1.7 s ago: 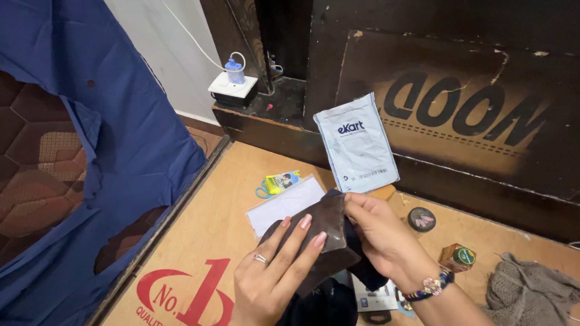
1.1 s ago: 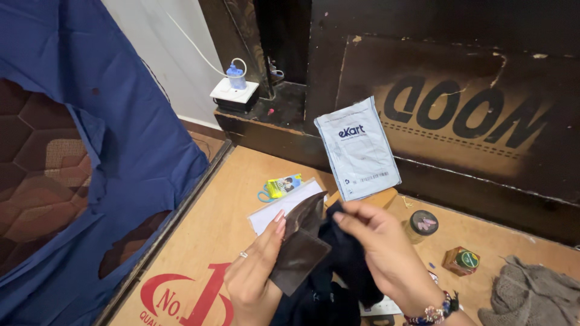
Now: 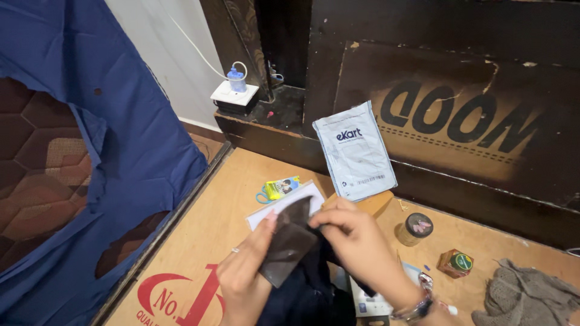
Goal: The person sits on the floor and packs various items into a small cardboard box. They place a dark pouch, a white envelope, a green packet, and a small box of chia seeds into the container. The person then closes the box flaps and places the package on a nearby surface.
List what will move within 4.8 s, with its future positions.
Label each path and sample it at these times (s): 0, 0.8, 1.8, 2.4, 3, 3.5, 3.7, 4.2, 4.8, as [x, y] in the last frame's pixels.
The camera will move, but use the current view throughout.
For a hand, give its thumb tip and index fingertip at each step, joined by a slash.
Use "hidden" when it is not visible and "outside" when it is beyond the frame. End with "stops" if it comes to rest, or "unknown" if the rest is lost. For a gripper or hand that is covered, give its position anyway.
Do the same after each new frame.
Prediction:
dark brown leather wallet: [290, 243] [302, 244] [281, 250] [273, 239] [239, 207] [255, 226] [228, 258] [236, 258] [281, 242]
navy blue cloth: [313, 285] [318, 292] [340, 251] [328, 232] [322, 241] [294, 293] [294, 293] [297, 262] [301, 272]
left hand: [283, 245]/[270, 216] [284, 244]/[282, 219] [271, 225]/[253, 202] [258, 220]/[247, 202] [225, 215]/[230, 208] [215, 225]/[236, 210] [217, 228]/[241, 214] [218, 220]/[247, 208] [260, 224]/[245, 199]
right hand: [322, 230]/[312, 225] [338, 220]/[329, 213] [339, 220]/[329, 210] [281, 245]/[267, 225] [270, 262]/[256, 239] [309, 232]/[315, 221] [288, 310]/[292, 265] [317, 217]/[306, 210] [299, 241]/[298, 227]

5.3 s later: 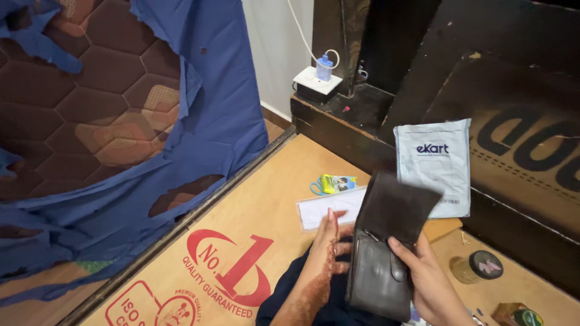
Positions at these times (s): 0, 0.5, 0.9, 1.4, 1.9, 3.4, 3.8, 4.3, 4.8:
dark brown leather wallet: [388, 245] [363, 267] [333, 250] [391, 231] [412, 217] [341, 267] [318, 256] [317, 246] [317, 246]
navy blue cloth: [304, 294] [304, 294] [304, 294] [304, 294] [304, 294] [304, 294] [399, 263] [422, 223] [404, 250]
small brown cardboard box: [439, 230] [439, 230] [439, 230] [439, 230] [439, 230] [439, 230] [439, 230] [431, 220] [426, 213]
left hand: [335, 215]/[347, 217] [365, 254]/[362, 255] [327, 236]/[318, 233] [345, 241]/[350, 243] [346, 227]/[338, 215] [360, 280]/[359, 231] [305, 246]/[307, 235] [398, 232]/[396, 212] [388, 261]/[379, 229]
right hand: [395, 240]/[393, 222] [380, 250]/[367, 232] [361, 272]/[361, 248] [395, 253]/[414, 221] [421, 239]/[430, 214] [362, 302]/[362, 271] [434, 280]/[423, 260] [392, 228]/[399, 205] [412, 242]/[411, 242]

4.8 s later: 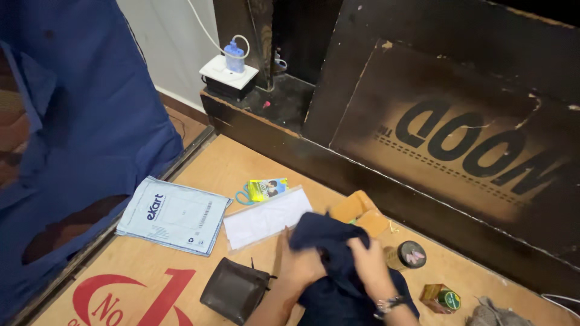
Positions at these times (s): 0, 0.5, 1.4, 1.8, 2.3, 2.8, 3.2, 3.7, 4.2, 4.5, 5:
navy blue cloth: [340, 267] [364, 310] [368, 313] [368, 313] [368, 313] [368, 313] [368, 313] [368, 313] [368, 313] [368, 313] [385, 317]
small brown cardboard box: [359, 216] [330, 263] [312, 252] [324, 256] [334, 256] [340, 251] [341, 254] [378, 282] stops
white and green sachet: hidden hidden [325, 247] [325, 247] [325, 247] [325, 247] [328, 241] [367, 222] [371, 251] [373, 271] [343, 274]
left hand: [329, 262]/[317, 229] [305, 245]/[302, 216] [289, 212]/[284, 214] [292, 228]/[303, 211] [308, 248]/[308, 241] [316, 249]/[301, 240] [328, 241]/[304, 231] [287, 280]/[278, 273] [314, 256]/[306, 255] [331, 245]/[331, 256] [305, 227]/[301, 234]
right hand: [350, 238]/[350, 236] [382, 296]/[376, 271] [333, 249]/[337, 243] [358, 258]/[362, 256] [352, 228]/[356, 213] [356, 221]/[353, 214] [332, 238]/[330, 225] [385, 211]/[385, 209] [391, 237]/[390, 236] [397, 244]/[389, 243] [424, 300]/[417, 302]

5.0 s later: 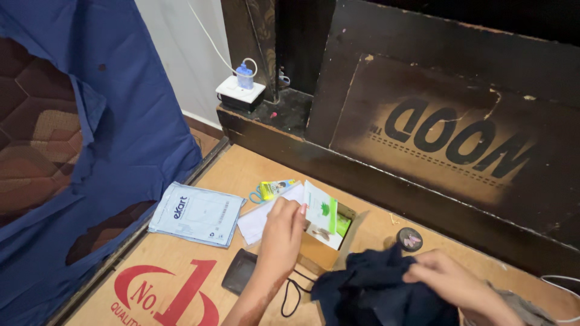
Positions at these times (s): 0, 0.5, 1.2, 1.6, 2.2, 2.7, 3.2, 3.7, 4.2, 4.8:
navy blue cloth: [376, 290] [360, 241] [312, 249] [307, 245] [324, 261] [313, 265] [318, 240] [304, 243] [312, 283] [328, 294]
small brown cardboard box: [328, 237] [328, 237] [328, 237] [328, 237] [328, 237] [328, 237] [328, 237] [328, 237] [328, 237] [320, 223]
white and green sachet: [321, 209] [363, 199] hidden hidden [299, 202] [259, 191] hidden hidden hidden [221, 225]
left hand: [303, 208]/[300, 216] [351, 235]/[349, 239] [289, 206]/[297, 195] [280, 202]/[288, 194] [260, 196]/[275, 201] [264, 206]/[262, 167] [285, 206]/[298, 193] [289, 225]/[295, 225] [197, 201]/[198, 196] [308, 227]/[299, 216]
right hand: [409, 274]/[404, 279] [388, 193]/[385, 178] [307, 221]/[324, 187] [310, 198]/[315, 177] [377, 189]/[325, 189] [278, 246]/[286, 236] [299, 220]/[315, 190] [287, 197]/[306, 181] [319, 243]/[319, 255] [307, 272]/[310, 264]

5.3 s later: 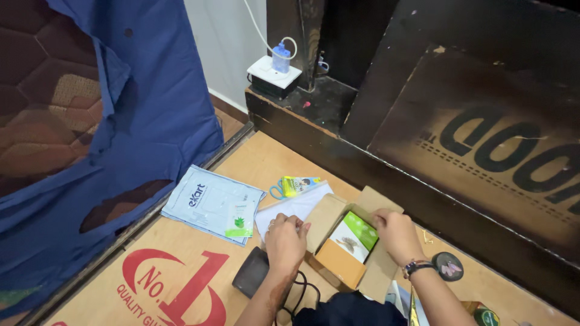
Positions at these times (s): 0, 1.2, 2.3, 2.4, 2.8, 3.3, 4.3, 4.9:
navy blue cloth: [349, 312] [349, 312] [349, 312] [349, 312] [349, 312] [349, 312] outside [299, 296]
small brown cardboard box: [349, 245] [340, 238] [357, 264] [356, 264] [356, 269] [409, 281] stops
green and white chia seeds box: [353, 237] [344, 258] [357, 260] [359, 259] [359, 251] [381, 230] [290, 250] hidden
left hand: [308, 225]/[300, 222] [338, 286]/[318, 216] [341, 291]/[325, 220] [343, 291]/[324, 221] [342, 290]/[331, 222] [345, 266]/[327, 211] [271, 236]/[279, 224] [301, 231]/[305, 210]
right hand: [379, 220]/[375, 217] [350, 249]/[331, 240] [354, 279]/[331, 257] [356, 276]/[336, 258] [360, 267]/[340, 255] [396, 223]/[396, 190] outside/[386, 318] [340, 218]/[364, 171]

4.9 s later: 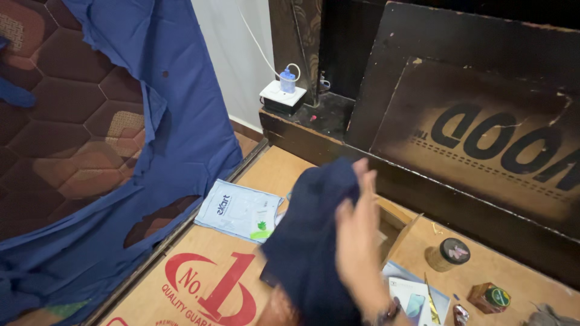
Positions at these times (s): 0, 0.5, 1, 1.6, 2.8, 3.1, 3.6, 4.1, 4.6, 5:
navy blue cloth: [313, 245] [314, 233] [335, 221] [362, 248] [325, 222] [346, 261] [356, 272] [360, 259] [359, 247] [340, 261]
green and white chia seeds box: hidden hidden [317, 195] [333, 234] [290, 200] [312, 220] [315, 216] [340, 230] [342, 231] [309, 215]
left hand: [313, 219]/[315, 205] [312, 209]/[321, 200] [301, 205]/[304, 180] [304, 191]/[332, 193] [294, 197]/[298, 194] [291, 203]/[298, 193] [327, 218]/[301, 193] [329, 249]/[349, 212] [346, 244]/[338, 210] [304, 205]/[299, 191]
right hand: [343, 205]/[360, 166] [334, 194]/[349, 169] [322, 225]/[333, 189] [360, 199]/[362, 170] [309, 244]/[307, 207] [345, 186]/[339, 177] [401, 215]/[389, 236] [369, 180]/[352, 171] [382, 182]/[355, 186] [356, 241]/[354, 220]

